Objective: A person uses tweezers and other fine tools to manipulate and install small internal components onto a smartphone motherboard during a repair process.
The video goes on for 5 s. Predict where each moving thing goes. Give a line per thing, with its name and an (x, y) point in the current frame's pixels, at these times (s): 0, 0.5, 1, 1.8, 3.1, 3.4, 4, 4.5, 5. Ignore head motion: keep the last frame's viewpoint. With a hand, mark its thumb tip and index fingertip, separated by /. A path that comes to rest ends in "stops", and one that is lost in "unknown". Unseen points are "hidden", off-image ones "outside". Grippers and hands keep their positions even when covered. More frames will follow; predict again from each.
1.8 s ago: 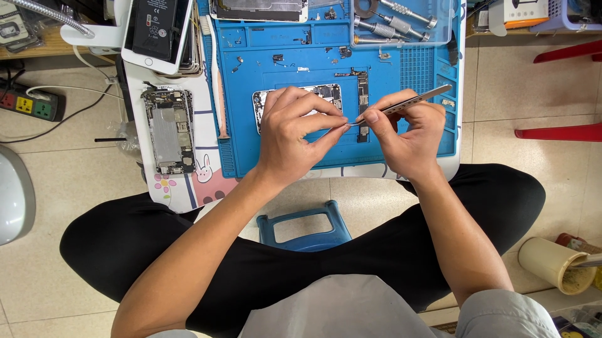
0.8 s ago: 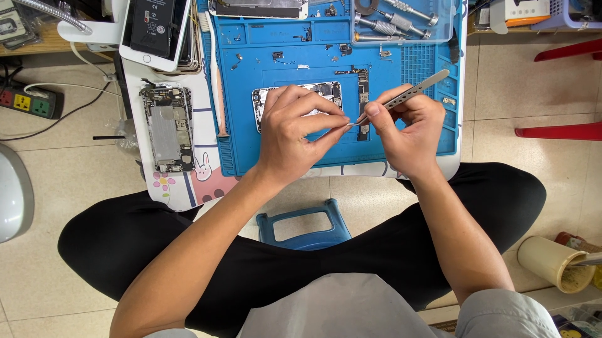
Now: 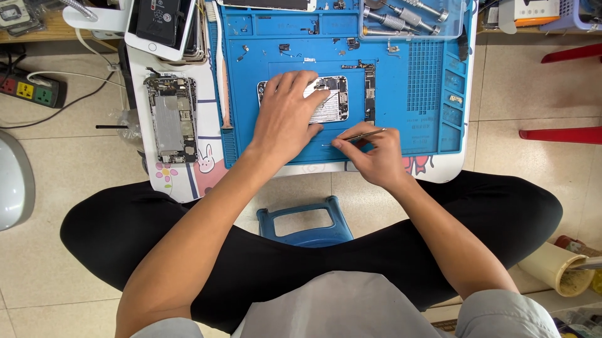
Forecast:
curved metal tweezers: (356, 138) (349, 144) (348, 144) (346, 143) (430, 92) (418, 98) stops
left hand: (315, 127)/(325, 97) (316, 126)/(324, 100) (315, 127)/(324, 101) (315, 126)/(323, 101) (315, 128)/(325, 102) (322, 122)/(327, 99) (326, 121)/(331, 93) (326, 121)/(335, 89) (326, 121)/(338, 94)
right hand: (335, 140)/(336, 139) (332, 142)/(332, 141) (330, 142)/(332, 141) (331, 143)/(332, 142) (427, 90)/(422, 72) (421, 109)/(416, 88) (435, 46)/(432, 40) (414, 19)/(422, 9) (420, 17)/(430, 8)

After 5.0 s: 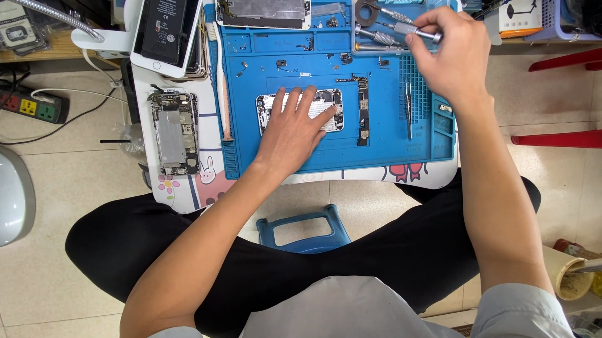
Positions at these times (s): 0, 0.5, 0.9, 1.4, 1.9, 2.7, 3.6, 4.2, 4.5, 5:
silver precision screwdriver: (406, 29) (382, 93) (374, 95) (367, 89) (358, 94) (353, 97) (348, 98) stops
right hand: (408, 34)/(417, 26) (378, 96)/(378, 89) (367, 98)/(369, 93) (355, 94)/(358, 90) (349, 98)/(350, 94) (342, 100)/(345, 96) (352, 85)/(345, 81) (348, 88)/(347, 87) stops

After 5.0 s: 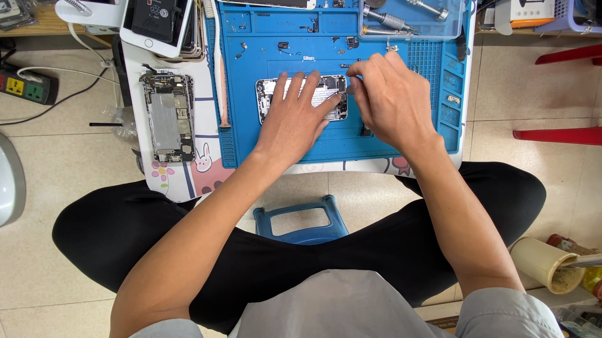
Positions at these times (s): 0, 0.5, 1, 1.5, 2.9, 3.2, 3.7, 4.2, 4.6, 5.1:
silver precision screwdriver: (353, 87) (353, 88) (351, 88) (354, 86) (358, 86) (358, 86) (389, 67) (416, 4) (409, 13) (411, 16)
right hand: (354, 76)/(355, 72) (358, 78)/(352, 69) (359, 78)/(353, 69) (351, 78)/(355, 69) (358, 91)/(354, 78) (359, 91)/(354, 79) (366, 67)/(390, 64) (415, 7)/(421, 4) (410, 12)/(410, 6) (424, 42)/(424, 42)

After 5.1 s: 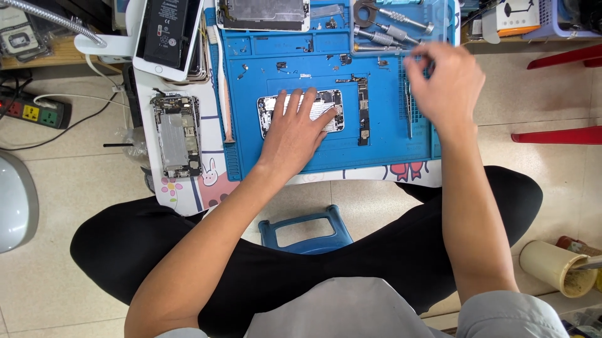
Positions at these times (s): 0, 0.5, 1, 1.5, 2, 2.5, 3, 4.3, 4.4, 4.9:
curved metal tweezers: (408, 107) (409, 102) (392, 93) (368, 101) (363, 102) (362, 102) (364, 101) (383, 102) (385, 108) (381, 117)
left hand: (324, 131)/(333, 108) (323, 132)/(331, 114) (323, 132)/(332, 113) (321, 132)/(331, 113) (321, 132)/(331, 112) (320, 132)/(331, 112) (318, 133)/(329, 112) (334, 111)/(334, 113) stops
right hand: (410, 56)/(410, 56) (411, 90)/(419, 74) (371, 97)/(371, 94) (352, 101)/(350, 102) (349, 102)/(348, 105) (349, 101)/(347, 104) (349, 101)/(347, 104) (357, 104)/(354, 102) (356, 108)/(355, 103) (352, 112)/(348, 111)

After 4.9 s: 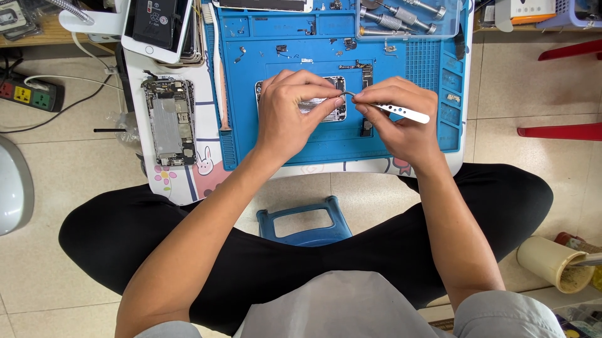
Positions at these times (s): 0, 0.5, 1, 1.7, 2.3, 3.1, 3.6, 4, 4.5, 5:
curved metal tweezers: (387, 107) (383, 109) (370, 122) (357, 134) (357, 133) (357, 134) (357, 133) (356, 134) (367, 128) (426, 91)
left hand: (338, 100)/(340, 95) (338, 101)/(340, 97) (316, 122)/(323, 101) (322, 123)/(324, 100) (323, 123)/(325, 99) (323, 123)/(325, 101) (324, 124)/(325, 99) (324, 124)/(325, 99) (322, 123)/(324, 100) (329, 121)/(322, 105)
right hand: (355, 101)/(352, 100) (353, 102)/(351, 103) (347, 124)/(343, 124) (338, 137)/(336, 138) (338, 138)/(336, 137) (338, 138)/(336, 139) (338, 138)/(336, 139) (337, 138)/(336, 137) (343, 134)/(343, 131) (417, 88)/(416, 68)

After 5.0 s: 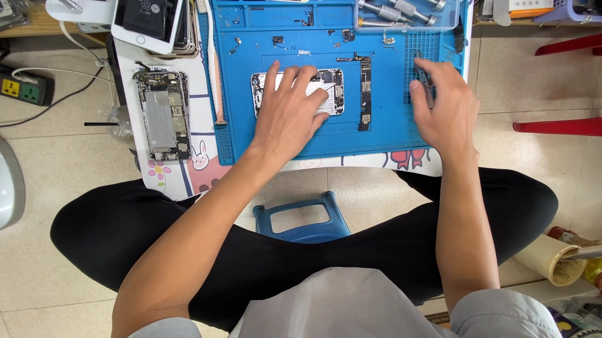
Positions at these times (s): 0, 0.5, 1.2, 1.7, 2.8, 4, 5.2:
silver precision screwdriver: (405, 8) (405, 8) (405, 7) outside (362, 83) (350, 82) (357, 87)
left hand: (327, 115)/(320, 99) (322, 114)/(323, 98) (324, 114)/(329, 87) (325, 115)/(326, 86) (324, 115)/(331, 96) (323, 116)/(331, 97) (324, 117)/(333, 90)
right hand: (416, 81)/(416, 60) (417, 97)/(411, 73) (404, 8)/outside (415, 7)/outside (352, 89)/(357, 83) (344, 89)/(344, 59) (347, 84)/(356, 59)

